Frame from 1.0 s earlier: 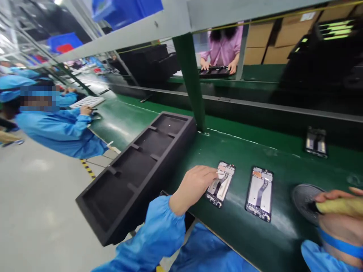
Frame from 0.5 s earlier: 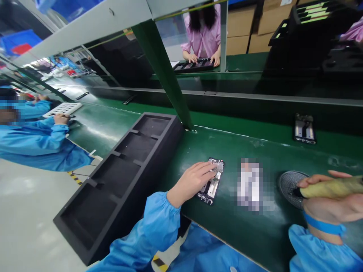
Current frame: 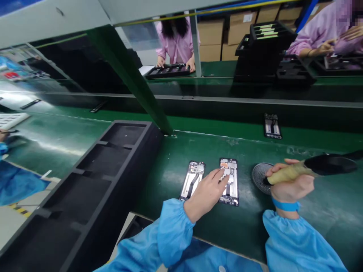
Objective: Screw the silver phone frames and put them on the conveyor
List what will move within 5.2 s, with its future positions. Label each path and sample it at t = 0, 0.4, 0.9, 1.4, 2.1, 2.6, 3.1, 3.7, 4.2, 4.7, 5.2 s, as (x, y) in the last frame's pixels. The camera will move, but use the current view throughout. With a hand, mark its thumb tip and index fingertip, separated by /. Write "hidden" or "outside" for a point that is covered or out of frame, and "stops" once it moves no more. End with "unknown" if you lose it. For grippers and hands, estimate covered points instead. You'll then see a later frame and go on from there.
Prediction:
silver phone frame: (229, 182) (229, 181) (229, 182) (229, 183) (229, 183) (229, 183) (231, 183) (235, 194) (240, 204) stops
electric screwdriver with taped grip: (309, 168) (310, 167) (308, 167) (309, 166) (309, 167) (309, 167) (309, 166) (307, 165) (304, 167) (295, 168) (293, 168)
small metal cover plate: (228, 173) (232, 173) (233, 165) (234, 164) (234, 166) (234, 166) (234, 165) (241, 176) (246, 183) stops
left hand: (223, 182)/(229, 175) (227, 175)/(230, 172) (226, 165)/(231, 162) (228, 167)/(232, 164) (227, 168)/(232, 165) (227, 168)/(232, 166) (228, 168)/(231, 165) (236, 178)/(236, 177) (239, 188)/(242, 183) (242, 188)/(244, 184) (242, 187)/(243, 184)
right hand: (313, 175)/(286, 161) (315, 175)/(286, 162) (314, 174)/(286, 162) (314, 174)/(286, 162) (313, 174)/(286, 161) (314, 174)/(287, 161) (316, 175)/(287, 162) (311, 175)/(285, 164) (308, 175)/(283, 163) (301, 176)/(274, 160) (298, 178)/(271, 161)

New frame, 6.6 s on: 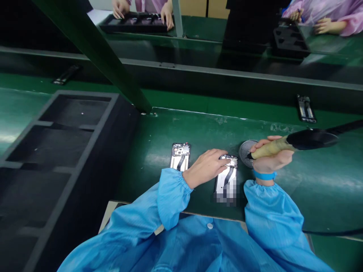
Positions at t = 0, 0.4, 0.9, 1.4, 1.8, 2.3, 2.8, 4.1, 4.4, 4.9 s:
electric screwdriver with taped grip: (289, 143) (302, 147) (262, 145) (258, 146) (252, 147) (308, 136) (294, 137) (249, 153) (245, 156) (310, 150)
left hand: (226, 166)/(229, 162) (222, 163)/(221, 163) (223, 163)/(224, 163) (223, 163)/(224, 162) (223, 164)/(224, 163) (222, 163)/(221, 164) (221, 164)/(222, 163) (222, 164)/(224, 162) (222, 164)/(224, 162) (226, 166)/(229, 153)
right hand: (293, 151)/(268, 140) (306, 158)/(275, 141) (261, 153)/(243, 140) (259, 154)/(241, 141) (252, 156)/(237, 142) (309, 142)/(288, 132) (296, 143)/(280, 135) (246, 163)/(236, 146) (242, 166)/(233, 148) (308, 158)/(283, 143)

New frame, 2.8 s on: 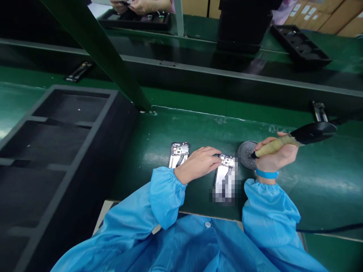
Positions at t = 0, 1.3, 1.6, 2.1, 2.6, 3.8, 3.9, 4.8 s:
silver phone frame: (225, 180) (219, 182) (219, 182) (224, 181) (230, 178) (217, 103) (218, 97) (228, 97)
silver phone frame: (179, 156) (179, 156) (179, 156) (179, 156) (179, 156) (179, 156) (179, 156) (181, 174)
electric screwdriver with taped grip: (292, 139) (249, 153) (244, 156) (307, 151) (296, 146) (282, 144) stops
left hand: (220, 164)/(220, 163) (221, 164)/(222, 162) (221, 164)/(222, 162) (224, 166)/(228, 154) (227, 171)/(232, 159) (218, 88)/(213, 90) (222, 86)/(218, 88) (186, 159)/(186, 149)
right hand: (294, 144)/(279, 137) (245, 164)/(235, 146) (241, 166)/(232, 148) (306, 159)/(282, 144) (296, 153)/(277, 143) (288, 148)/(272, 140) stops

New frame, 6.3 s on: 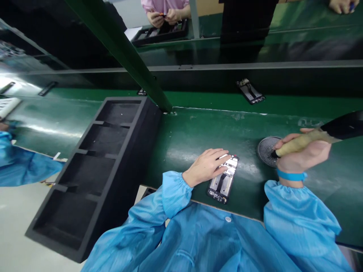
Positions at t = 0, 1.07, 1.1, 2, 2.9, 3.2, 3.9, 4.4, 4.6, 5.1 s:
silver phone frame: (223, 180) (223, 179) (223, 179) (223, 180) (223, 181) (227, 182) (244, 179) stops
electric screwdriver with taped grip: (321, 135) (321, 134) (321, 134) (322, 134) (322, 134) (319, 134) (314, 143) (301, 143) (294, 145) (316, 140)
left hand: (228, 169)/(231, 159) (226, 174)/(231, 170) (226, 172)/(232, 168) (227, 162)/(231, 159) (226, 168)/(230, 161) (231, 167)/(233, 162) (247, 167)/(248, 160) stops
right hand: (330, 140)/(304, 132) (326, 140)/(304, 133) (326, 140)/(304, 133) (327, 140)/(304, 133) (328, 141)/(303, 132) (323, 140)/(300, 133) (321, 152)/(293, 135) (302, 150)/(281, 135) (295, 151)/(276, 138) (319, 147)/(294, 135)

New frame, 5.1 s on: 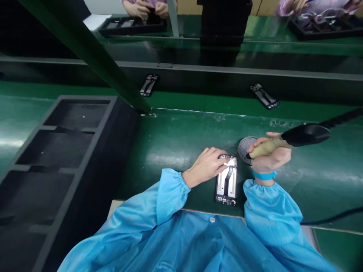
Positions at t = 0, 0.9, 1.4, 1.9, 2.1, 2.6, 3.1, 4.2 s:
electric screwdriver with taped grip: (284, 141) (280, 140) (258, 145) (254, 147) (251, 149) (292, 141) (275, 140) (251, 157)
left hand: (228, 166)/(229, 160) (221, 157)/(228, 156) stops
right hand: (287, 146)/(267, 136) (286, 148)/(267, 137) (260, 154)/(243, 137) (255, 158)/(240, 140) (252, 158)/(238, 141) (291, 151)/(269, 137) (277, 145)/(263, 135) (252, 164)/(237, 147)

